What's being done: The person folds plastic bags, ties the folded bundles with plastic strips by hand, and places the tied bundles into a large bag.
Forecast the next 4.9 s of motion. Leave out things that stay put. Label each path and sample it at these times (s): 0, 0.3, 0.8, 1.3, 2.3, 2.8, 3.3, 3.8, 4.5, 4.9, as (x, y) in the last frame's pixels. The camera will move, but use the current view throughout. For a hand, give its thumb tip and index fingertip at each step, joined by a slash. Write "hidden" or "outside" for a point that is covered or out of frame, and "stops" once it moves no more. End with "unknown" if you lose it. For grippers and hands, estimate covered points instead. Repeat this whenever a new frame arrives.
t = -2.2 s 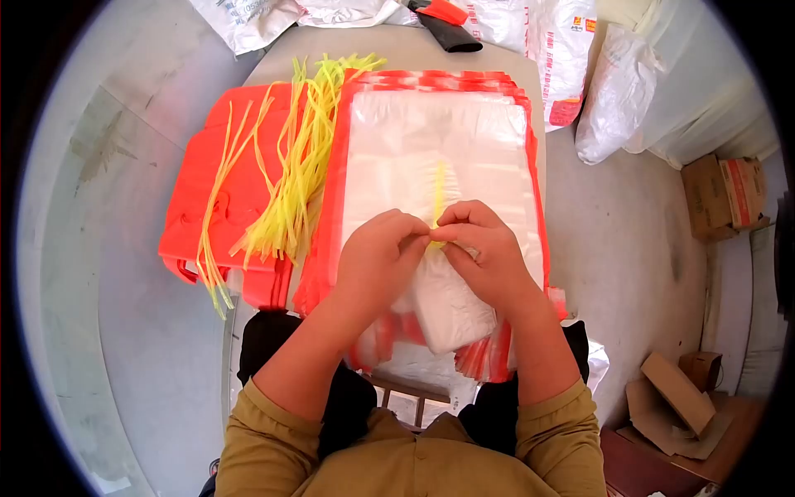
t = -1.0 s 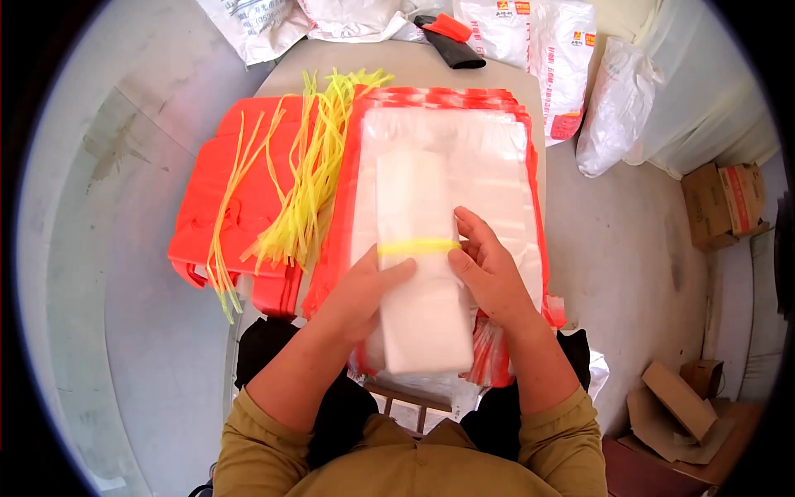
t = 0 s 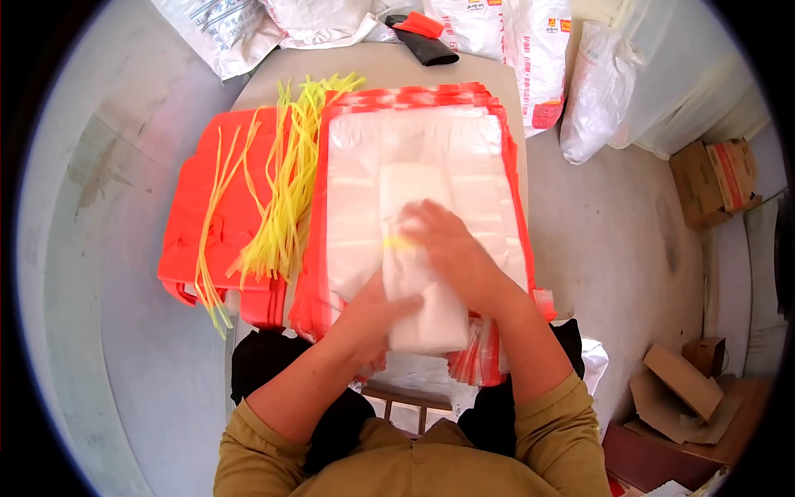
white bag bundle tied with yellow strip: (420, 255) (427, 249) (454, 247) (644, 246) (536, 381) (526, 377) (532, 376) hidden hidden hidden
batch of white plastic bags: hidden hidden hidden (436, 221) (436, 221) (436, 221) (436, 221) (436, 221) (416, 228) (420, 229)
left hand: (420, 297)/(412, 264) (425, 291)/(418, 254) (458, 308)/(454, 280) (393, 246)/(395, 212) (402, 260)/(405, 221) (413, 263)/(407, 221) (408, 265)/(411, 226) (411, 270)/(417, 245) (387, 292)/(390, 241) (390, 304)/(402, 253)
right hand: (417, 259)/(406, 226) (455, 241)/(465, 208) (466, 270)/(479, 213) (648, 291)/(669, 246) (524, 397)/(545, 387) (507, 390)/(522, 382) (513, 406)/(515, 407) (603, 324)/(602, 318) (425, 302)/(418, 244) (429, 305)/(408, 255)

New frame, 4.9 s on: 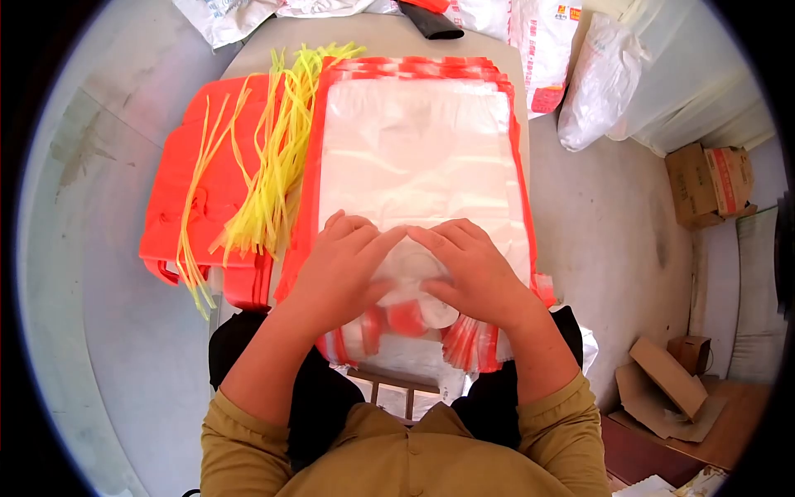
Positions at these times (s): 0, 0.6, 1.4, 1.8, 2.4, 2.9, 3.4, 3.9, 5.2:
batch of white plastic bags: (419, 205) (417, 220) (417, 229) (413, 224) (414, 224) (408, 228) (415, 230) (423, 232) (431, 224)
left hand: (386, 285)/(402, 228) (361, 320)/(372, 292) (364, 292)/(372, 257) (308, 225)/(320, 205) (299, 223)/(319, 205) (345, 293)/(317, 222) (360, 306)/(358, 237) (380, 259)/(388, 223) (396, 262)/(412, 246)
right hand: (429, 286)/(409, 231) (482, 323)/(463, 308) (443, 275)/(442, 270) (450, 265)/(444, 260) (458, 254)/(453, 247) (453, 271)/(447, 266) (437, 310)/(435, 308) (451, 307)/(439, 303) (524, 236)/(519, 208)

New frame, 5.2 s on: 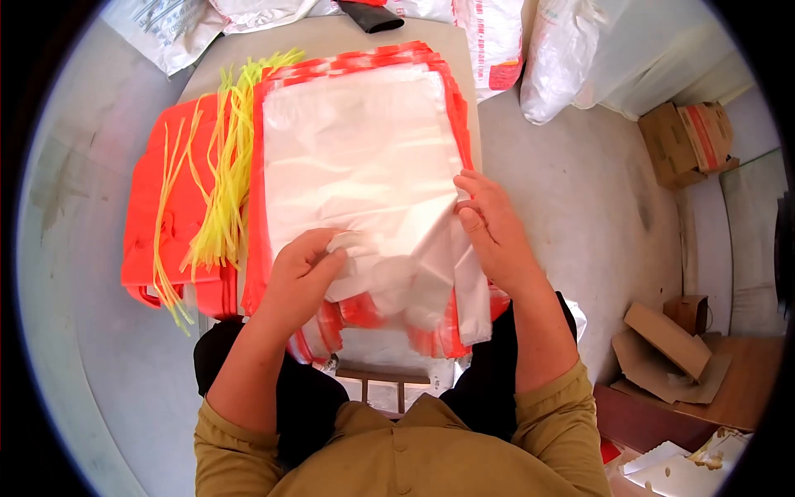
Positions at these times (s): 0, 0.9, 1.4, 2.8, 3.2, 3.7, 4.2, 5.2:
batch of white plastic bags: (379, 214) (370, 221) (357, 217) (357, 224) (360, 227) (355, 223) (346, 224) (368, 219)
left hand: (338, 255)/(354, 238) (354, 282)/(361, 270) (353, 289)/(362, 270) (354, 267)/(349, 254) (353, 283)/(358, 254) (332, 272)/(346, 245) (307, 287)/(309, 268) (289, 227)/(288, 234)
right hand: (465, 212)/(458, 183) (463, 260)/(436, 258) (413, 249)/(380, 220) (388, 285)/(373, 274) (394, 274)/(375, 260) (395, 256)/(374, 241) (408, 259)/(401, 248) (463, 223)/(455, 196)

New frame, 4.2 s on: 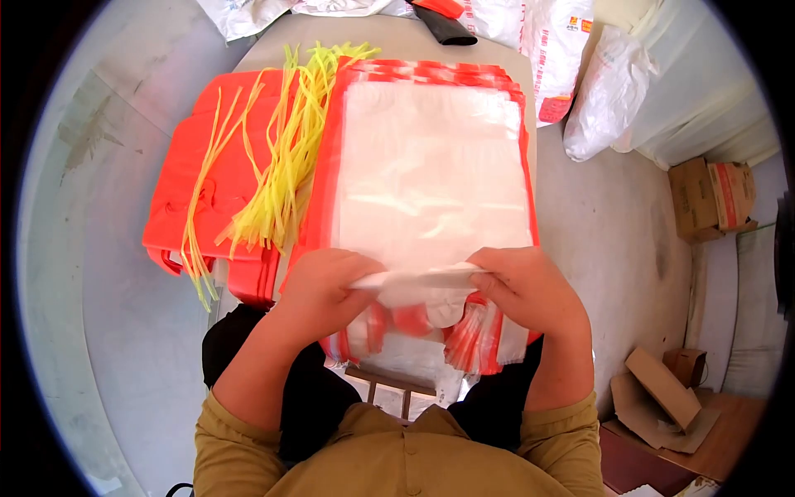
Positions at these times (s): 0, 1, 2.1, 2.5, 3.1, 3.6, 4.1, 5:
batch of white plastic bags: (425, 234) (438, 231) (440, 222) (445, 228) (438, 219) (434, 223) (431, 217) (441, 216)
left hand: (371, 288)/(378, 270) (357, 224)/(351, 230) (337, 251)/(357, 225) (343, 232)/(349, 224) (358, 220)/(341, 177) (349, 212)/(343, 190) (414, 260)/(421, 213) (389, 248)/(406, 205)
right hand: (479, 278)/(472, 266) (522, 251)/(518, 225) (530, 249)/(514, 224) (538, 235)/(528, 228) (517, 197)/(518, 190) (515, 199)/(525, 186) (428, 268)/(432, 214) (498, 236)/(489, 211)

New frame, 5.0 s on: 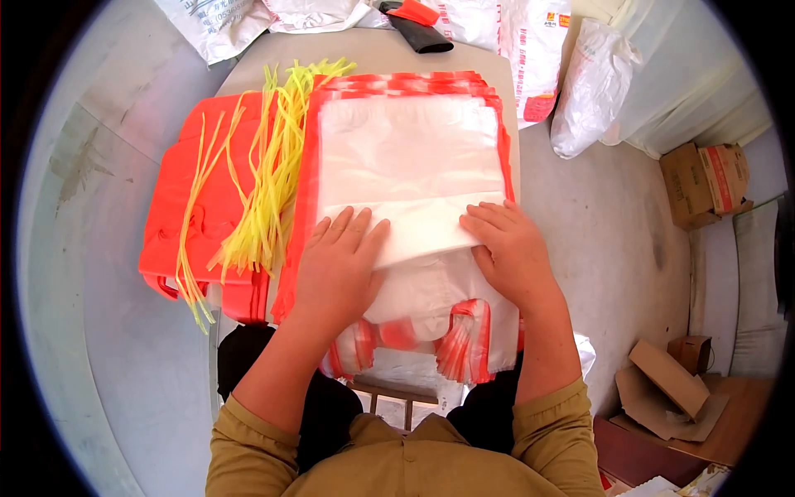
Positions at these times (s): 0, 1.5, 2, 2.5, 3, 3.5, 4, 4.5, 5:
batch of white plastic bags: (420, 231) (426, 248) (427, 250) (449, 245) (406, 257) (406, 257) (400, 252) stops
yellow plastic strip: hidden hidden (266, 211) (286, 198) (317, 213) (336, 226) (450, 217) (449, 215) (450, 240)
left hand: (371, 266)/(384, 222) (334, 289)/(345, 288) (284, 242)/(284, 233) (261, 213)/(309, 209) (393, 263)/(406, 252) (391, 267)/(401, 253) (390, 279)/(372, 223) (348, 218)/(357, 179) (353, 212)/(357, 200)
right hand: (480, 246)/(468, 222) (443, 251)/(435, 218) (446, 250)/(435, 220) (467, 227)/(458, 192) (442, 244)/(437, 204) (451, 271)/(445, 218) (533, 230)/(533, 204) (466, 225)/(464, 215) (471, 248)/(467, 241)

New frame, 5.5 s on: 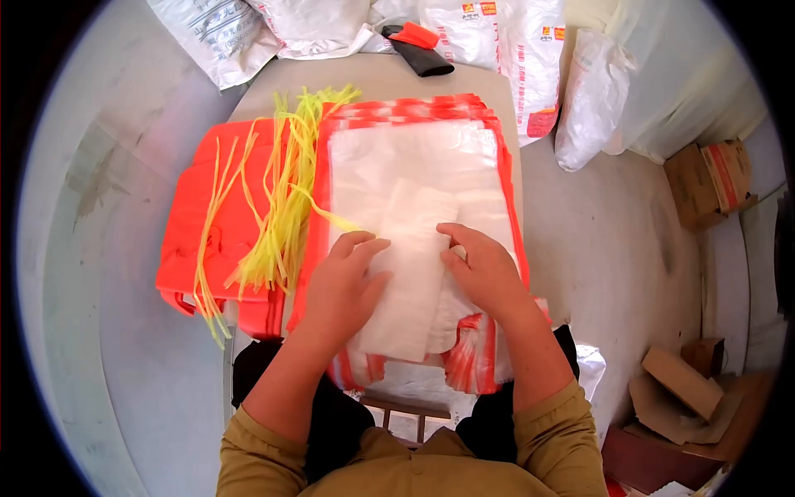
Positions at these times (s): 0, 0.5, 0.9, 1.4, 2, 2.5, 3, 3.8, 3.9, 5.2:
yellow plastic strip: (350, 226) (350, 226) (443, 246) (445, 245) (445, 259) (449, 277) (441, 284) (454, 287) (458, 289) (431, 270)
left hand: (384, 277)/(385, 244) (389, 258)/(390, 228) (377, 250)/(374, 212) (353, 247)/(357, 219) (359, 271)/(358, 255) (371, 281)/(359, 261) (371, 292)/(368, 271) (430, 315)/(438, 282) (428, 311)/(438, 280) (429, 307)/(437, 265)
right hand: (446, 253)/(443, 232) (445, 243)/(440, 215) (457, 251)/(450, 239) (473, 251)/(466, 246) (477, 264)/(472, 258) (492, 296)/(482, 294) (462, 284)/(454, 280) (477, 274)/(474, 282) (483, 272)/(479, 280) (446, 265)/(437, 257)

